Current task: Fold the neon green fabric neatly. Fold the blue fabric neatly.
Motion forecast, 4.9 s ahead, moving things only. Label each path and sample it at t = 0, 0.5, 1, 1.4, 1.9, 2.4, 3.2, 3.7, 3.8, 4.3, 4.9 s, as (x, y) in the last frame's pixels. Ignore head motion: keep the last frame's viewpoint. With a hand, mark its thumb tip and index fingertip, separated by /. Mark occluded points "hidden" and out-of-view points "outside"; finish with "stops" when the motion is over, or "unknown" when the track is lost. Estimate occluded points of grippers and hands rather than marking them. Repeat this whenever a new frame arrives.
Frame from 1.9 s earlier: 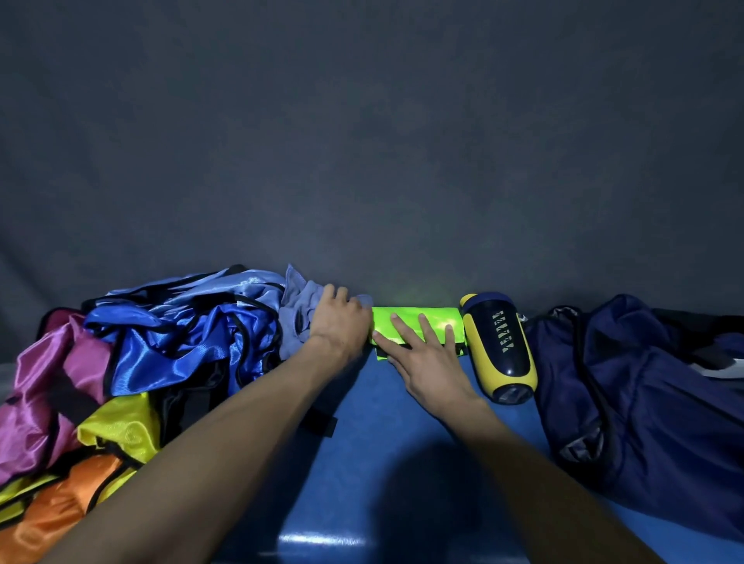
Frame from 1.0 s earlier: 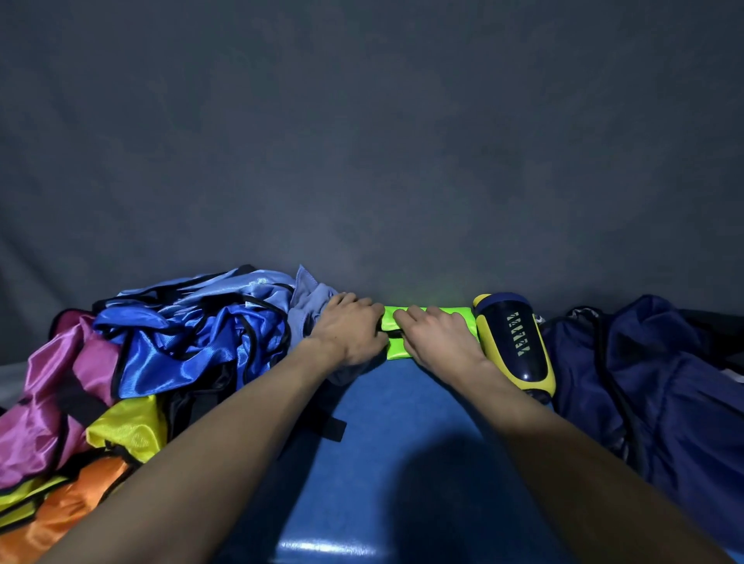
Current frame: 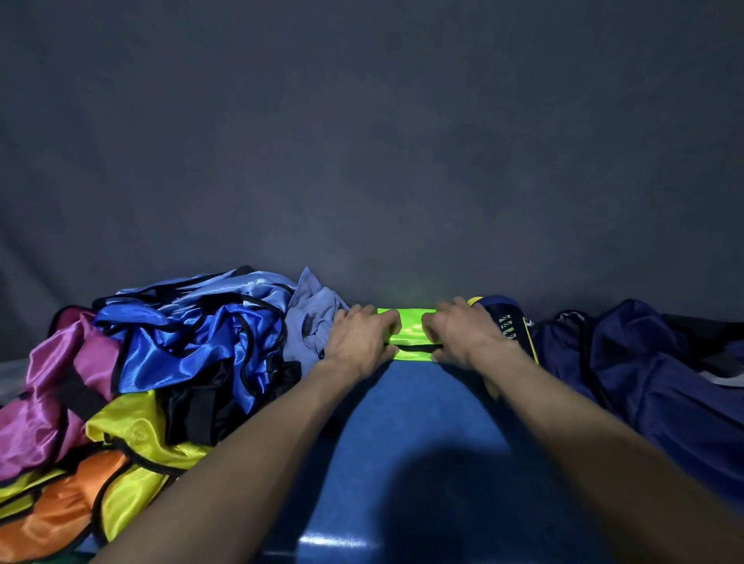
shiny blue bib with black trim: (192, 344) (192, 344) (192, 344) (192, 344) (192, 344) (192, 344) (192, 344) (192, 344) (192, 344) (163, 298) (215, 226)
left hand: (396, 343)/(395, 326) (396, 344)/(395, 329) (381, 356)/(388, 342) (400, 360)/(397, 355) (417, 350)/(417, 316) (404, 349)/(419, 327) (280, 371)/(297, 358) (81, 364)/(38, 371) (90, 377)/(62, 380) (139, 430)/(118, 370) (170, 419)/(130, 355)
right hand: (434, 349)/(432, 329) (459, 356)/(453, 329) (456, 343)/(445, 331) (428, 342)/(447, 341) (425, 356)/(424, 327) (420, 342)/(430, 325) (356, 332)/(357, 321) (125, 446)/(153, 384) (108, 444)/(148, 388) (171, 258)/(168, 276) outside

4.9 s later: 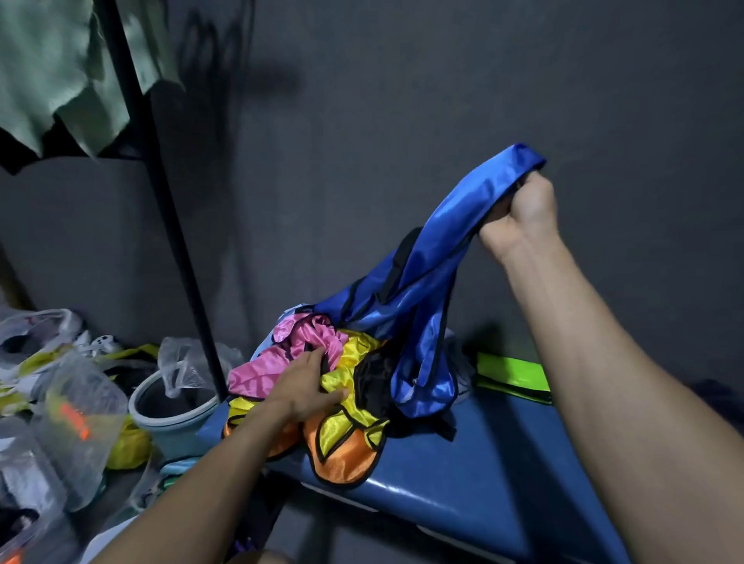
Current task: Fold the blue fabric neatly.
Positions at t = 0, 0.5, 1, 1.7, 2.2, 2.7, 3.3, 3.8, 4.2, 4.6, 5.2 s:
shiny blue bib with black trim: (430, 273) (402, 389) (401, 302) (546, 318) (546, 383) (564, 410) (479, 402) (538, 419) (604, 453) (531, 412) (631, 494)
left hand: (348, 390)/(322, 345) (354, 395)/(332, 346) (352, 392)/(329, 343) (475, 369)/(459, 287) (486, 250)/(497, 252) (536, 334)/(526, 316) (436, 242)/(424, 270) (425, 389)/(435, 366) (613, 260)/(607, 269) (521, 188)/(516, 234) (579, 281)/(573, 292)
right hand: (508, 164)/(497, 164) (390, 332)/(399, 350) (439, 262)/(425, 240) (617, 199)/(622, 207) (608, 288)/(587, 295) (586, 258)/(591, 268) (651, 371)/(628, 365) (686, 234)/(693, 253) (626, 203)/(618, 185) (687, 242)/(653, 245) (621, 214)/(606, 214)

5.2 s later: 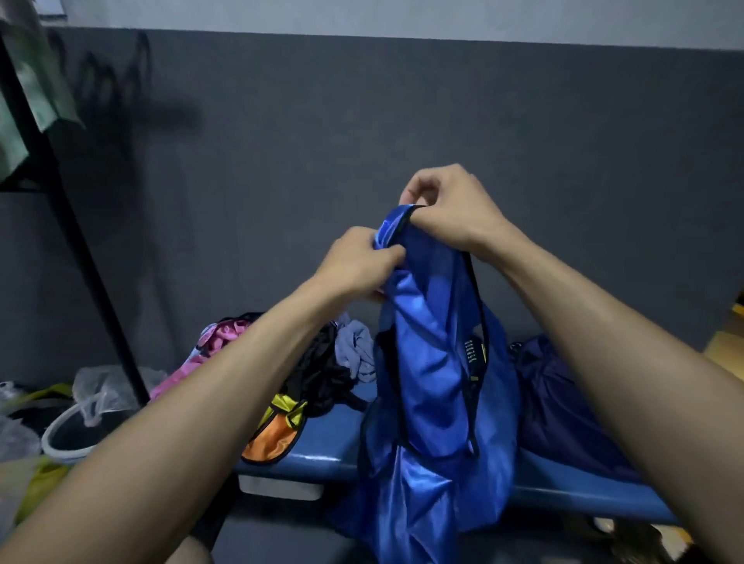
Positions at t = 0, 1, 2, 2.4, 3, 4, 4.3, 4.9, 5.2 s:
shiny blue bib with black trim: (432, 390) (351, 343) (392, 392) (407, 398) (396, 384) (420, 330) (402, 392) (359, 397) (408, 387)
left hand: (396, 259)/(397, 268) (359, 123)/(376, 111) (255, 177)/(264, 181) (261, 225)/(264, 212) (405, 186)/(396, 196) (336, 421)/(327, 379) (303, 356)/(307, 347) (385, 263)/(379, 260) (390, 241)/(381, 263)
right hand: (411, 213)/(403, 214) (430, 312)/(445, 320) (544, 211)/(526, 193) (529, 250)/(513, 225) (376, 261)/(383, 236) (469, 154)/(479, 153) (498, 283)/(499, 291) (393, 269)/(382, 254) (393, 264)/(384, 255)

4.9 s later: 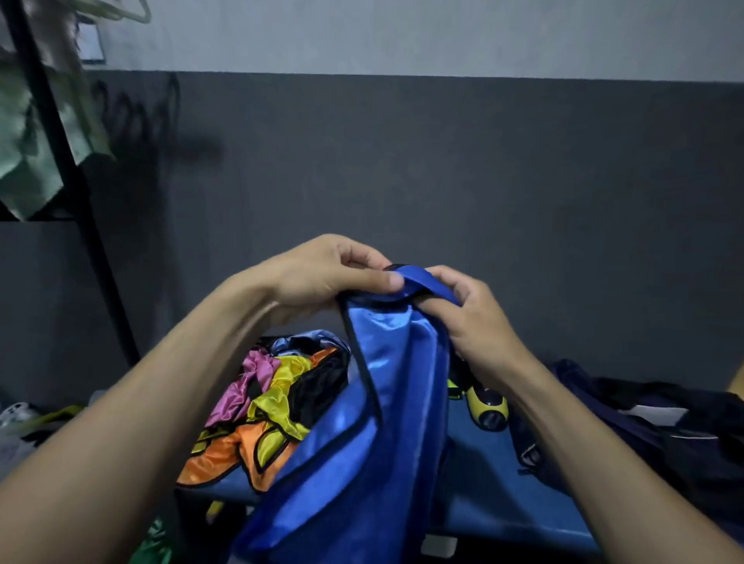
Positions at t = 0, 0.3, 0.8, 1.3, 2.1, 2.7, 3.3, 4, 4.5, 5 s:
shiny blue bib with black trim: (378, 430) (428, 421) (387, 426) (393, 418) (392, 420) (397, 433) (399, 430) (452, 410) (446, 403) (399, 375)
left hand: (404, 294)/(397, 290) (409, 272)/(399, 293) (394, 283)/(409, 285) (426, 256)/(393, 297) (412, 263)/(405, 306) (401, 281)/(408, 265) (403, 280)/(405, 276) (394, 401)/(384, 413) (312, 339)/(308, 349) (282, 257)/(271, 248)
right hand: (411, 299)/(399, 284) (411, 294)/(402, 285) (440, 288)/(455, 305) (400, 295)/(414, 263) (418, 281)/(418, 283) (416, 278)/(417, 292) (431, 258)/(441, 268) (501, 218)/(518, 223) (564, 259)/(585, 264) (537, 261)/(528, 253)

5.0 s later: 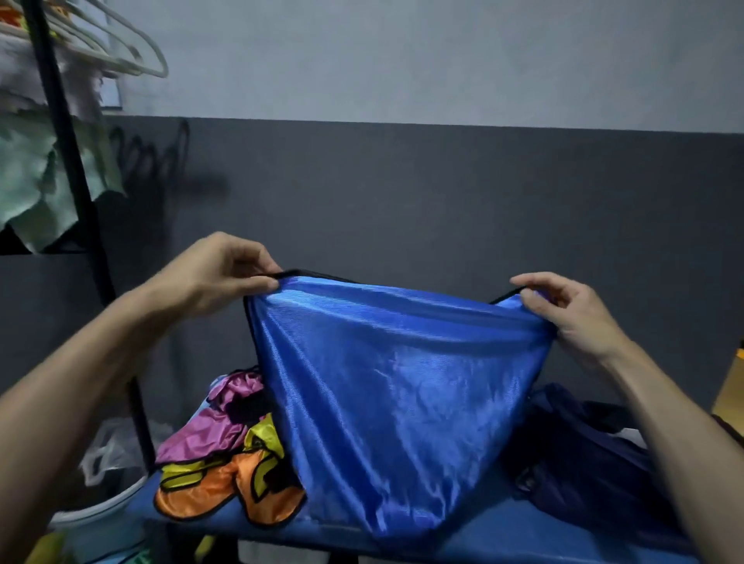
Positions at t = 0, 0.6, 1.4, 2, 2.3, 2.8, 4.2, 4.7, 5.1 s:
shiny blue bib with black trim: (395, 401) (402, 407) (396, 400) (370, 408) (396, 402) (412, 401) (416, 428) (413, 437) (395, 460)
left hand: (288, 291)/(277, 282) (274, 292)/(273, 285) (265, 235)/(262, 224) (254, 246)/(252, 233) (262, 253)/(262, 237) (268, 260)/(268, 249) (283, 332)/(280, 327) (298, 333)/(284, 338) (392, 340)/(389, 344)
right hand: (519, 293)/(512, 286) (539, 288)/(542, 277) (531, 307)/(536, 299) (517, 317)/(509, 312) (549, 276)/(534, 279) (578, 271)/(565, 256) (550, 311)/(543, 307) (511, 323)/(515, 326) (399, 338)/(402, 348)

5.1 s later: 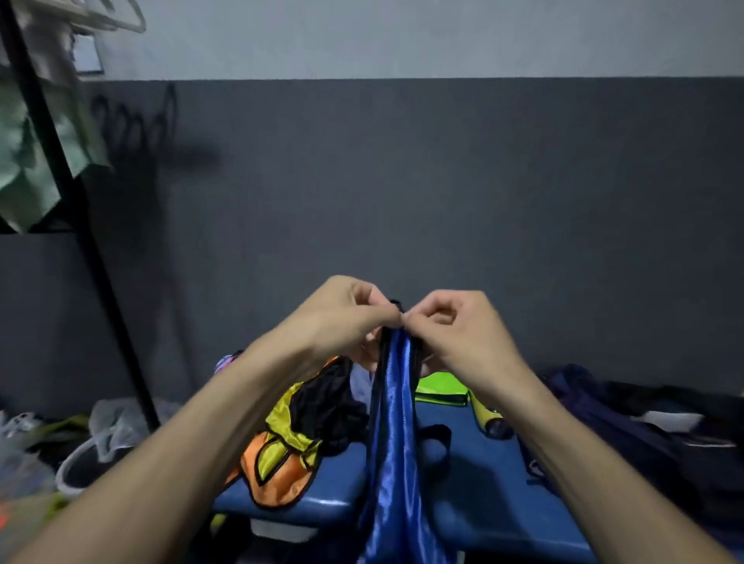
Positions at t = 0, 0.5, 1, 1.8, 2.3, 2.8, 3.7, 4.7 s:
shiny blue bib with black trim: (398, 454) (384, 484) (388, 496) (437, 448) (469, 424) (436, 443) (439, 444) (381, 461)
left hand: (394, 321)/(391, 326) (392, 323)/(389, 328) (375, 327)/(386, 317) (400, 382)/(385, 332) (378, 276)/(354, 290) (362, 284)/(336, 282) (396, 316)/(398, 278) (360, 290)/(353, 300)
right hand: (403, 318)/(405, 329) (399, 326)/(403, 336) (375, 344)/(395, 346) (453, 279)/(449, 283) (506, 245)/(496, 251) (494, 265)/(483, 264) (446, 274)/(432, 290) (416, 438)/(417, 418)

